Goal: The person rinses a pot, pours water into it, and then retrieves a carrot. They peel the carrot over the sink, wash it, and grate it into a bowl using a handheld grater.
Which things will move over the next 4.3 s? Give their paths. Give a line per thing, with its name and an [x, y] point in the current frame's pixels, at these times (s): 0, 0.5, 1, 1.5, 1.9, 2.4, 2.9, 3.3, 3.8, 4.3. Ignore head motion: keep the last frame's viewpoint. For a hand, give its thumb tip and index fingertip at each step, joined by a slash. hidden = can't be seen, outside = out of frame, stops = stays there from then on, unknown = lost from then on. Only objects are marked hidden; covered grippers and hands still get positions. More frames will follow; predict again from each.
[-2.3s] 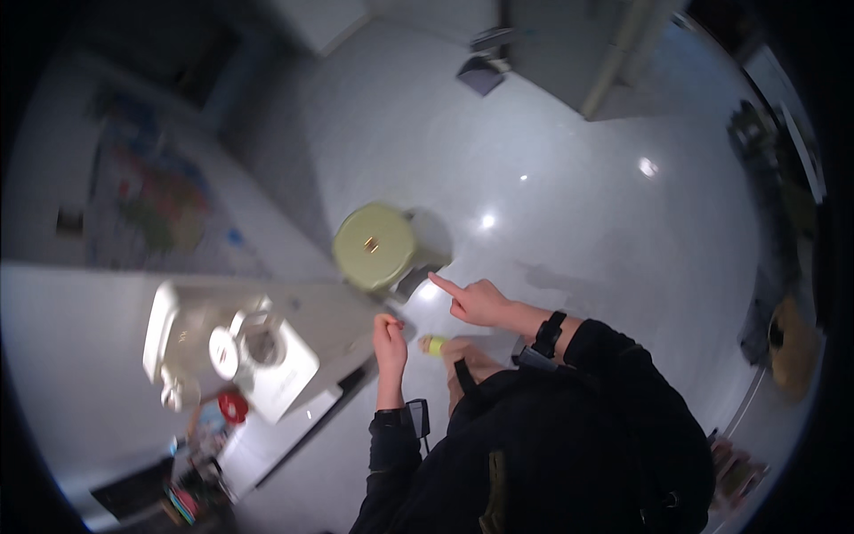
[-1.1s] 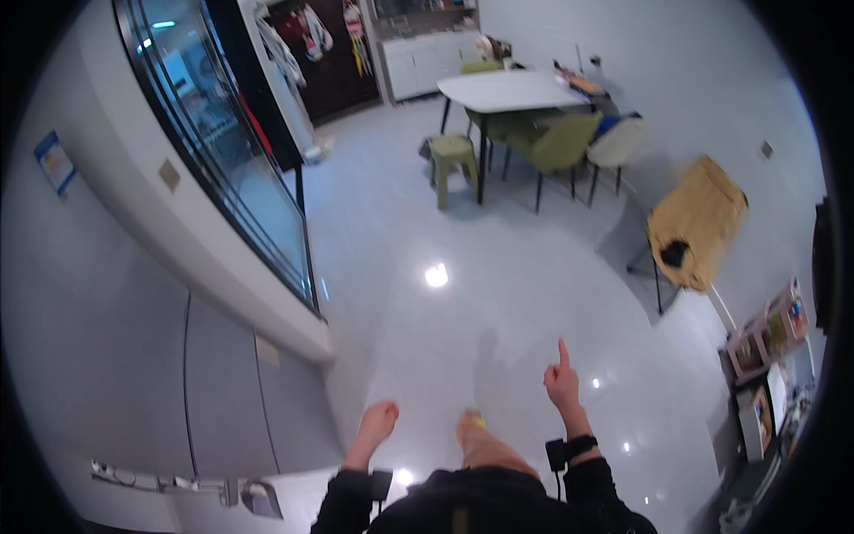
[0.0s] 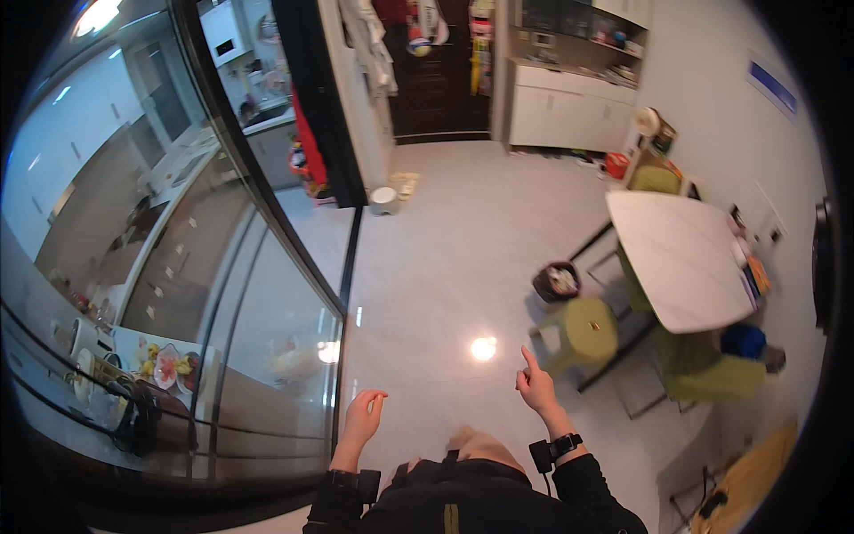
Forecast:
floral plate of stir-fried vegetables: hidden hidden [211, 139] [211, 139] [211, 139] [211, 139] [211, 139] [212, 141] [187, 156] [182, 161]
left hand: [381, 397]/[383, 397] [332, 263]/[331, 264] [315, 182]/[304, 181] [256, 191]/[249, 194] [237, 171]/[235, 173] [207, 178]/[206, 180] [193, 168]/[193, 170] [188, 171]/[188, 173] [184, 175]/[183, 176] [179, 177]/[178, 178]
right hand: [519, 376]/[524, 349] [441, 236]/[438, 217] [387, 160]/[384, 151] [299, 148]/[302, 149] [282, 142]/[284, 143] [236, 140]/[236, 139] [222, 142]/[227, 144] [221, 145]/[224, 146] [194, 159]/[197, 162] [189, 164]/[192, 166]

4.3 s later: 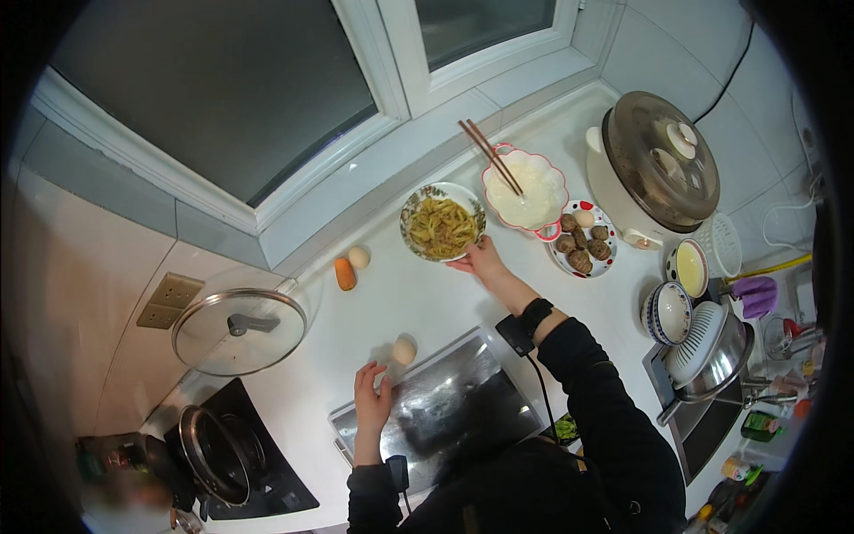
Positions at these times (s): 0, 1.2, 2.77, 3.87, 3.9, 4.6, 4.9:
blue and white patterned bowl: [666, 312] [666, 312] [762, 408] [657, 308] stops
left hand: [386, 378]/[384, 368] [543, 395]/[549, 388] [633, 369]/[634, 359] [554, 377]/[550, 367] [553, 379]/[549, 369] [529, 404]/[524, 396] [498, 406]/[493, 406]
right hand: [464, 243]/[469, 236] [631, 395]/[625, 409] [740, 434]/[766, 423] [646, 328]/[640, 318] [646, 327]/[639, 318] [650, 318]/[639, 322] [624, 366]/[622, 377]

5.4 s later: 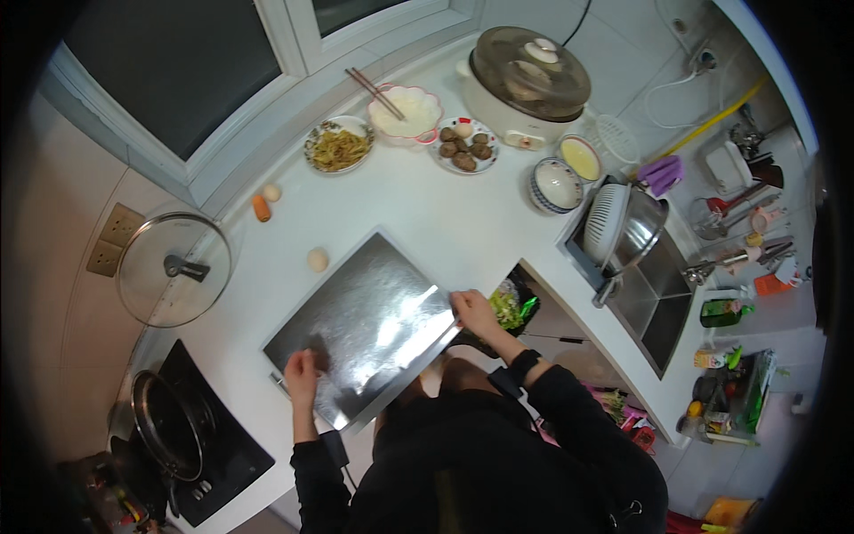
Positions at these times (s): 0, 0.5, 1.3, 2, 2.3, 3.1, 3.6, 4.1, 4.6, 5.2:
grey dish drawer with wire rack: hidden hidden hidden [274, 484] [305, 506] [334, 529] [335, 525] stops
left hand: [308, 350]/[316, 358] [362, 348]/[368, 359] [294, 500]/[298, 485] [269, 479]/[275, 468] [311, 506]/[315, 502] [341, 529]/[345, 523] [344, 526]/[348, 520] [344, 525]/[346, 518] [347, 523]/[357, 521] [347, 522]/[352, 517]
right hand: [455, 295]/[456, 308] [498, 258]/[491, 256] [292, 453]/[274, 436] [295, 448]/[276, 434] [292, 448]/[275, 436] [343, 497]/[334, 490] [310, 495]/[308, 484] [297, 505]/[290, 494] [298, 520]/[285, 521] [285, 518]/[285, 512]

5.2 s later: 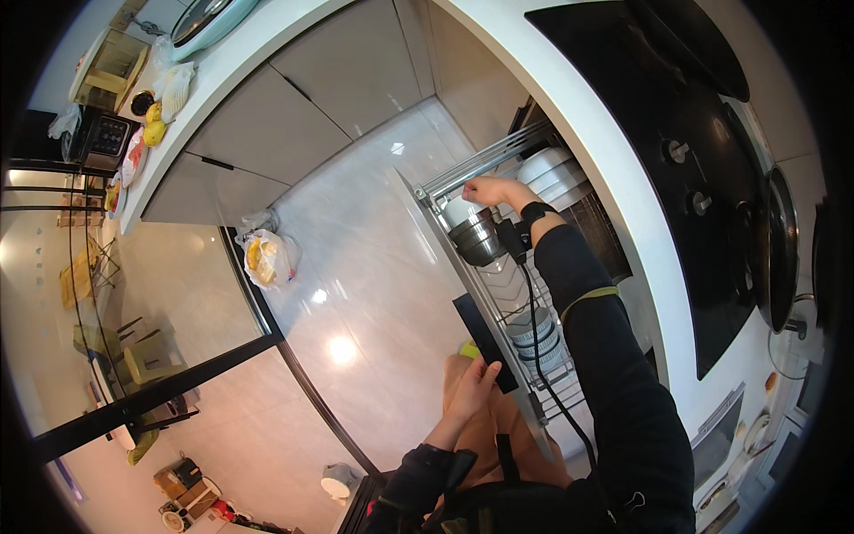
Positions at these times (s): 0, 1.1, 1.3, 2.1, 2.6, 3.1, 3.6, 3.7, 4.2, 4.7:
grey dish drawer with wire rack: [486, 327] [491, 327] [510, 305] hidden hidden hidden hidden hidden hidden hidden
white enamel bowl: [463, 210] [522, 245] [615, 347] [738, 379] [751, 349] [758, 349] stops
carrot piece: [770, 383] [770, 383] [770, 383] [770, 383] [770, 383] [770, 383] [770, 383] [770, 383] [763, 356] [686, 525]
left hand: [498, 362]/[498, 364] [498, 352]/[499, 353] [518, 328]/[515, 329] [637, 368]/[622, 372] [703, 366]/[690, 370] [735, 410]/[726, 412] [751, 404]/[746, 398] [755, 390]/[750, 380] [756, 356]/[754, 341] [686, 512]/[682, 508]
right hand: [462, 197]/[467, 196] [544, 253]/[553, 266] [641, 350]/[631, 365] [729, 374]/[725, 387] [740, 347]/[738, 352] [694, 458]/[699, 459] [650, 501]/[653, 503] [658, 497]/[662, 498] [667, 482]/[675, 482] [642, 529]/[642, 530]

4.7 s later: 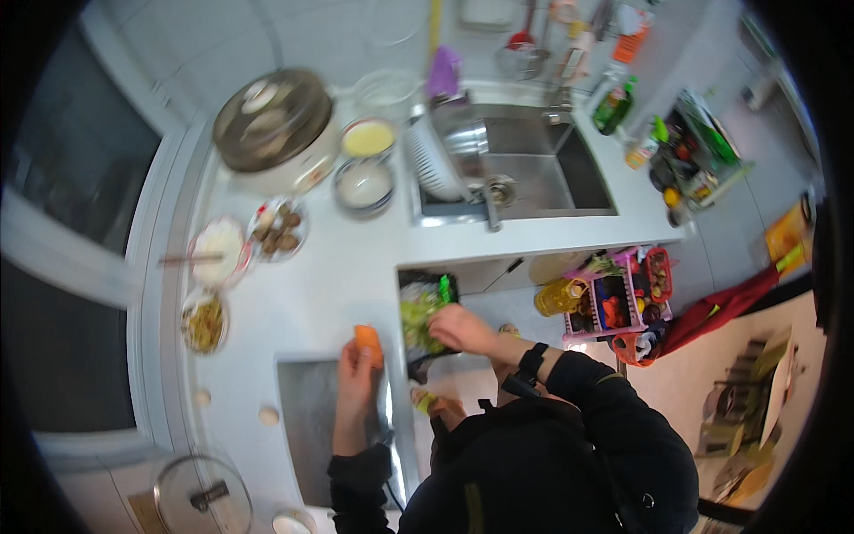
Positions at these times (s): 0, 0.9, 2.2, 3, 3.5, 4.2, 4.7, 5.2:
carrot piece: [368, 346] [568, 164] [573, 143] [559, 145] [571, 171] [567, 170] [560, 160] [563, 162]
metal vegetable peeler: hidden [599, 16] [582, 160] [582, 150] [561, 182] [559, 181] [565, 191] [562, 180]
left hand: [363, 347]/[364, 337] [549, 173]/[545, 176] [562, 153]/[553, 147] [540, 150]/[547, 160] [545, 174]/[559, 188] [541, 173]/[560, 185] [542, 167]/[554, 175] [538, 169]/[555, 177]
right hand: [439, 334]/[438, 330] [598, 41]/[605, 37] [594, 165]/[590, 161] [586, 160]/[579, 160] [565, 188]/[569, 191] [567, 189]/[570, 193] [572, 196]/[578, 201] [574, 186]/[577, 190]

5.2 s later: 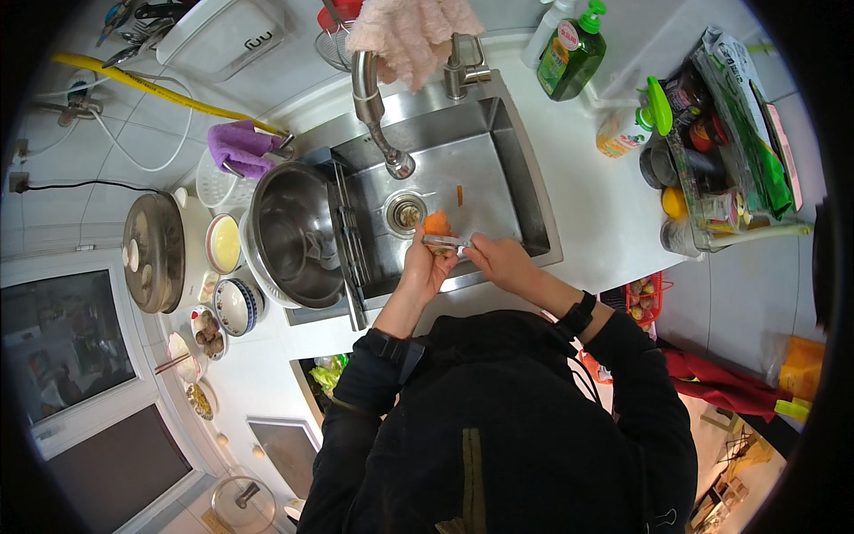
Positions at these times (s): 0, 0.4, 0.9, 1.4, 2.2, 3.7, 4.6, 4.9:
metal vegetable peeler: [448, 243] [471, 222] [500, 225] [494, 228] [452, 245] [462, 237] [489, 223] [479, 244]
left hand: [417, 222]/[448, 226] [409, 227]/[441, 236] [411, 224]/[441, 231] [411, 228]/[439, 231] [417, 223]/[445, 227] [429, 236]/[452, 235] [414, 226]/[439, 231] [414, 226]/[441, 229]
right hand: [466, 254]/[478, 251] [481, 234]/[493, 236] [507, 234]/[517, 234] [509, 238]/[518, 242] [472, 257]/[486, 254] [476, 246]/[486, 243] [503, 236]/[506, 230] [494, 253]/[497, 248]

